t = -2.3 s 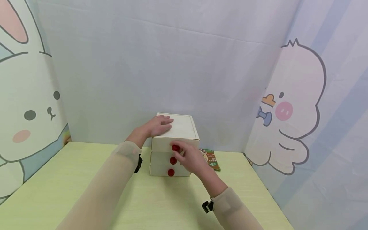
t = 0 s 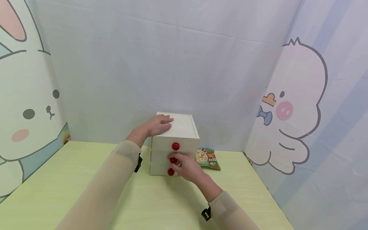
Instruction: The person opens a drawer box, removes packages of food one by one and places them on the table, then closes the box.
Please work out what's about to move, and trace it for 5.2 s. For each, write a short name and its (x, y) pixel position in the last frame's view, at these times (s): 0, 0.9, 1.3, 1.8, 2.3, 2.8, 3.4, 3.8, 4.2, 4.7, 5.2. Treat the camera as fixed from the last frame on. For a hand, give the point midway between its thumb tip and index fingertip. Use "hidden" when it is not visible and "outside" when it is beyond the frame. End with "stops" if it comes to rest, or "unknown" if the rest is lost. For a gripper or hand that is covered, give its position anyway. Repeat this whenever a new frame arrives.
white middle drawer with red knob: (171, 158) (172, 157) (172, 158) (173, 159) (173, 162) (173, 163) (173, 165) (173, 167) (173, 169) (173, 171) (173, 174)
right hand: (169, 165) (169, 165) (169, 165) (170, 166) (169, 173) (169, 176) (170, 178) (170, 180) (170, 182) (170, 185) (170, 188)

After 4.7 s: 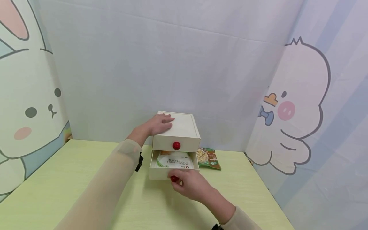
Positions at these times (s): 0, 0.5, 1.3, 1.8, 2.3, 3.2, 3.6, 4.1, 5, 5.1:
white middle drawer with red knob: (174, 171) (173, 173) (174, 177) (174, 179) (174, 182) (174, 187) stops
right hand: (170, 184) (170, 188) (171, 194) (171, 198) (171, 202) (170, 209) (170, 211) (169, 213) (168, 199) (170, 191)

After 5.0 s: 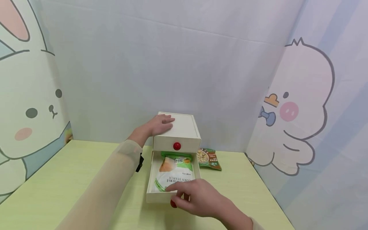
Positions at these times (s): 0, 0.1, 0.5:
right hand: (168, 200) (170, 192) (170, 179)

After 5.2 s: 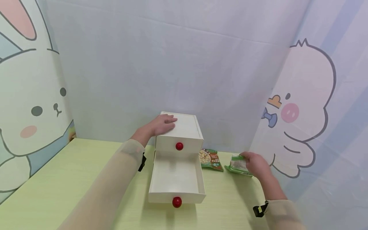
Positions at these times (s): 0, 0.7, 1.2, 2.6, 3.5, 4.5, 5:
right hand: (245, 159) (241, 168) (240, 170) (203, 165) (183, 195) (173, 219) (171, 216)

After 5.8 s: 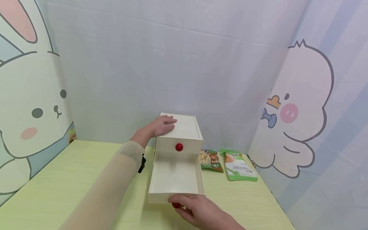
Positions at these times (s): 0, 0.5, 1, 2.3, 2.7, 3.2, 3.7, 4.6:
white middle drawer with red knob: (177, 184) (176, 181) (176, 181) (176, 175) (176, 172) (176, 170) (176, 167) (176, 164)
right hand: (171, 211) (170, 207) (170, 205) (171, 194) (170, 190) (170, 185) (171, 181) (171, 173)

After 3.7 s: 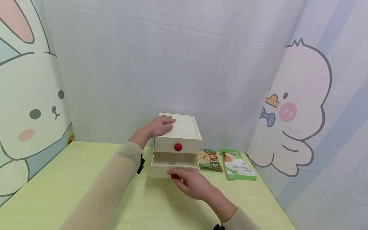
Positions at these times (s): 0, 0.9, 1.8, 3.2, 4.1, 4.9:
white middle drawer with red knob: (175, 167) (175, 164) (175, 161) stops
right hand: (170, 181) (170, 173) (170, 168) (171, 167) (171, 178) (170, 179)

